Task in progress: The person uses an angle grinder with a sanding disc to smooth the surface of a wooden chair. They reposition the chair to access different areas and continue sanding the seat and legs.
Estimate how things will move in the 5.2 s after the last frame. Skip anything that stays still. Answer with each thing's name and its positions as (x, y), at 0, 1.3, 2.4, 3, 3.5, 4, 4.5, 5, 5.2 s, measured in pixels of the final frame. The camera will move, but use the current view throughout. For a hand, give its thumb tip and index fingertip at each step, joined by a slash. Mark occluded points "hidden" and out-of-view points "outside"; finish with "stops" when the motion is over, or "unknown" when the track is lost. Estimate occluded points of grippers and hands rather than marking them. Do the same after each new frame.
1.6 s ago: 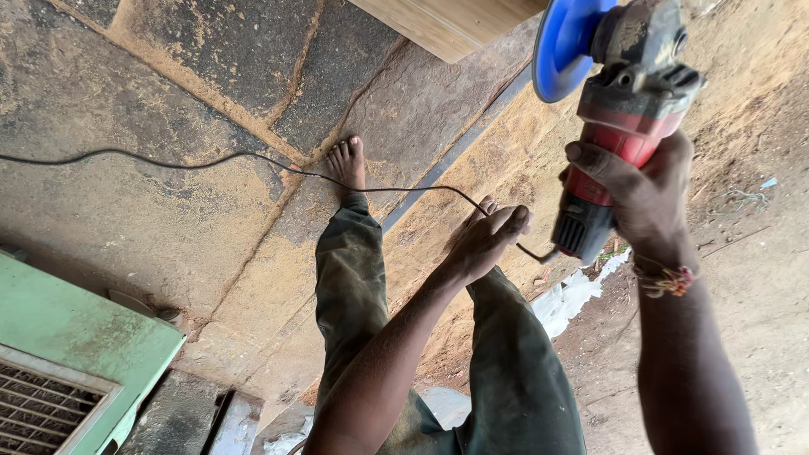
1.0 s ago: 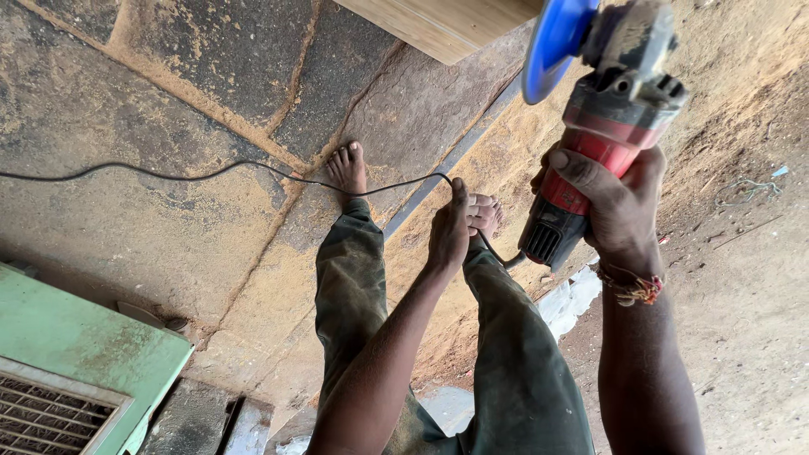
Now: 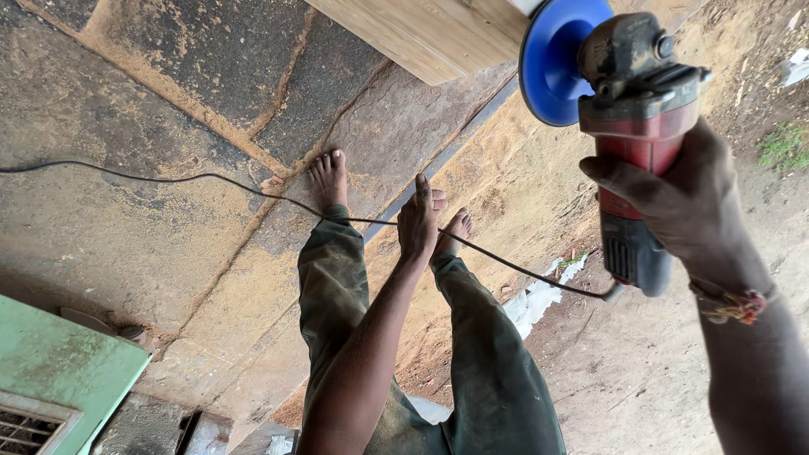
red angle grinder with blue sanding disc: (638, 145) (559, 167) (518, 40) (610, 181) (607, 206) (579, 208) (614, 219) (600, 208) (580, 203)
left hand: (419, 179)/(443, 197) (400, 181)/(430, 191) (418, 189)/(430, 208) (419, 188)/(428, 216) (417, 191)/(418, 212) (422, 192)/(428, 213) stops
right hand: (595, 166)/(613, 138) (540, 177)/(532, 161) (484, 84)/outside (570, 192)/(596, 159) (565, 214)/(595, 179) (550, 211)/(553, 196) (574, 225)/(605, 191) (565, 221)/(580, 193) (549, 214)/(555, 186)

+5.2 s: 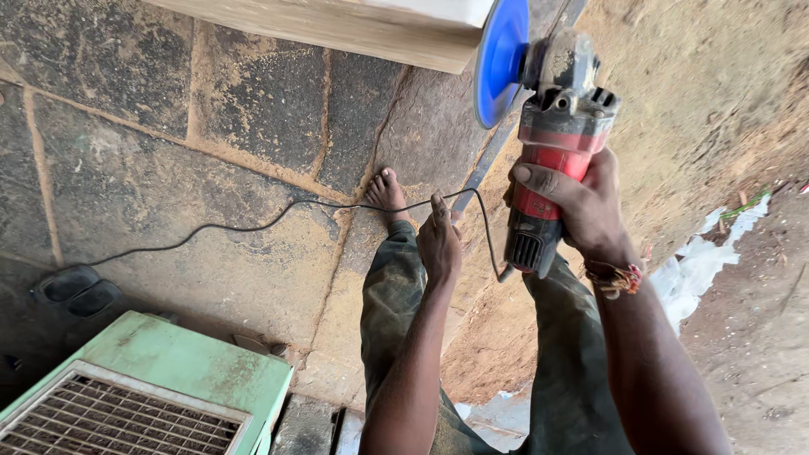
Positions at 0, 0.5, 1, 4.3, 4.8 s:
red angle grinder with blue sanding disc: (556, 152) (547, 164) (597, 158) (338, 58) (316, 60)
left hand: (434, 200)/(460, 220) (434, 206)/(459, 226) (424, 207)/(460, 223) (417, 213)/(451, 221) (419, 213)/(452, 224)
right hand: (522, 175)/(528, 145) (520, 188)/(526, 155) (578, 171)/(578, 147) (351, 96)/(330, 49) unknown

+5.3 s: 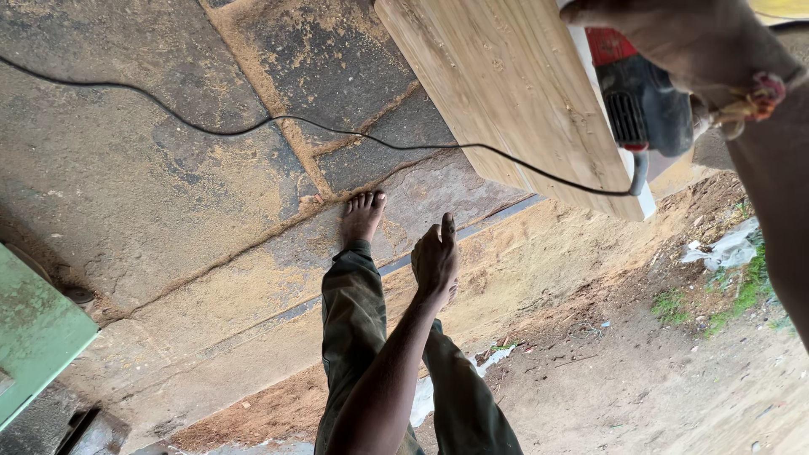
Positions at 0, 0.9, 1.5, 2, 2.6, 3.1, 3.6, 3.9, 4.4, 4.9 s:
red angle grinder with blue sanding disc: (622, 51) (716, 300) (652, 362) (687, 394) (620, 347) (610, 342) (595, 345) (581, 316) (588, 341) (541, 274)
left hand: (447, 217)/(448, 245) (451, 233)/(437, 244) (467, 260)/(444, 258) (458, 257)/(437, 249) (472, 266)/(451, 263) (468, 269)/(447, 265) (456, 264)/(442, 262) (456, 271)/(447, 268) (458, 273)/(446, 263) (465, 268)/(454, 266)
right hand: (586, 56)/(596, 4) (674, 305)/(709, 280) (633, 357)/(643, 337) (661, 389)/(708, 367) (611, 348)/(606, 325) (604, 349)/(599, 320) (587, 353)/(587, 324) (579, 319)/(573, 296) (580, 353)/(577, 326) (544, 275)/(537, 259)

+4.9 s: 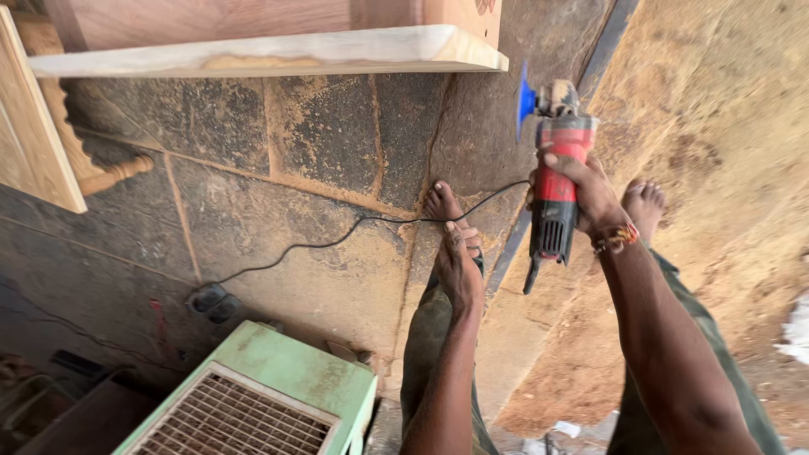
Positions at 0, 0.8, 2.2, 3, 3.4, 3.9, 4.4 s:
red angle grinder with blue sanding disc: (561, 158) (662, 272) outside outside outside (615, 352) (447, 256)
wooden stool with turned legs and reddish scalloped sides: (278, 34) (368, 79) (407, 175) (219, 123) (245, 110) (246, 103) (376, 117)
left hand: (448, 230)/(472, 230) (191, 28)/(190, 30) (216, 157)/(248, 174) (197, 62)/(231, 116) (242, 24)/(262, 92) (266, 8)/(285, 66) (279, 204)/(278, 186)
right hand: (552, 159)/(548, 150) (606, 285)/(607, 261) outside outside/(598, 449) (652, 444)/(624, 413) (616, 354)/(620, 325) (558, 287)/(587, 270)

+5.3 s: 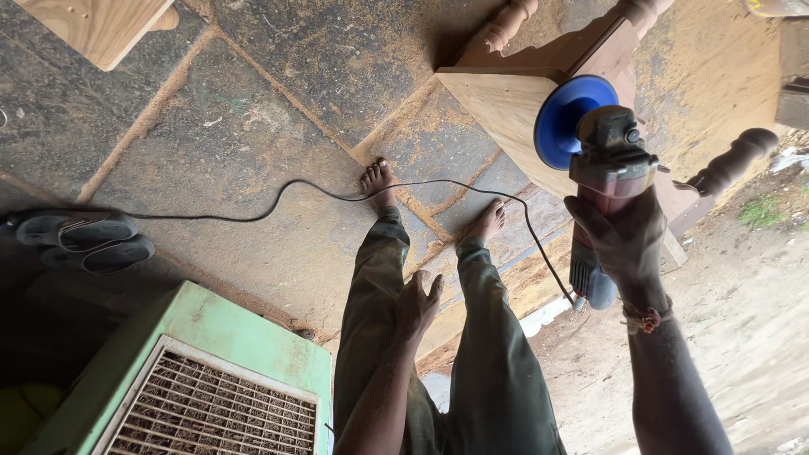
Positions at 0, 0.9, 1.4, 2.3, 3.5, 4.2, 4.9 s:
red angle grinder with blue sanding disc: (607, 192) (631, 222) (657, 295) (669, 293) (742, 282) (755, 249) (755, 273)
wooden stool with turned legs and reddish scalloped sides: (562, 107) (562, 107) (562, 107) (562, 107) (562, 107) outside (576, 0)
left hand: (441, 277)/(425, 272) (435, 277)/(420, 271) (433, 277)/(418, 270) (427, 278)/(411, 272) (601, 136)/(609, 113) (737, 7)/outside (721, 17)/(661, 11)
right hand: (572, 202)/(612, 170) (597, 226)/(631, 209) (636, 280)/(657, 276) (645, 287)/(681, 275) (721, 277)/(753, 266) (739, 253)/(763, 239) (744, 272)/(746, 253)

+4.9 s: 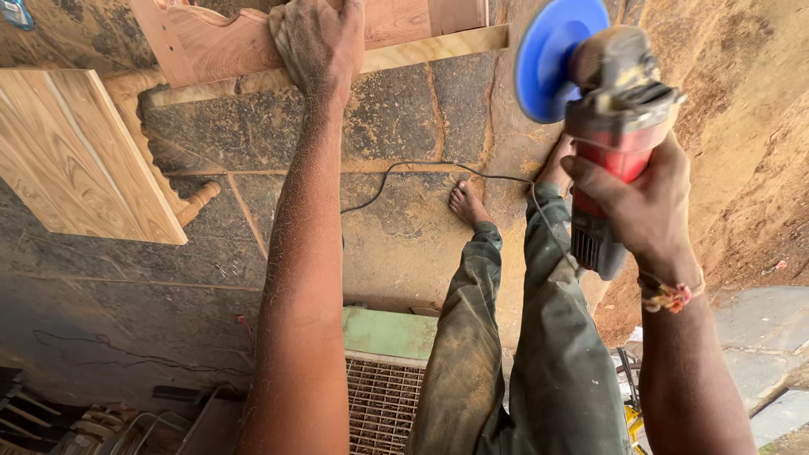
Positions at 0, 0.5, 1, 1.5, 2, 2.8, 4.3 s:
red angle grinder with blue sanding disc: (613, 152) (577, 135) (622, 146) (593, 133) (576, 143) (572, 144) (581, 144)
wooden stool with turned legs and reddish scalloped sides: (316, 44) (315, 45) (318, 45) (312, 46) (307, 45) (300, 46) (299, 33)
left hand: outside/(334, 15) outside/(330, 17) outside outside outside outside outside
right hand: (575, 165)/(601, 129) (547, 149)/(586, 106) (581, 162)/(613, 123) (556, 149)/(576, 124) (543, 161)/(583, 108) (540, 159)/(564, 122) (543, 154)/(580, 110)

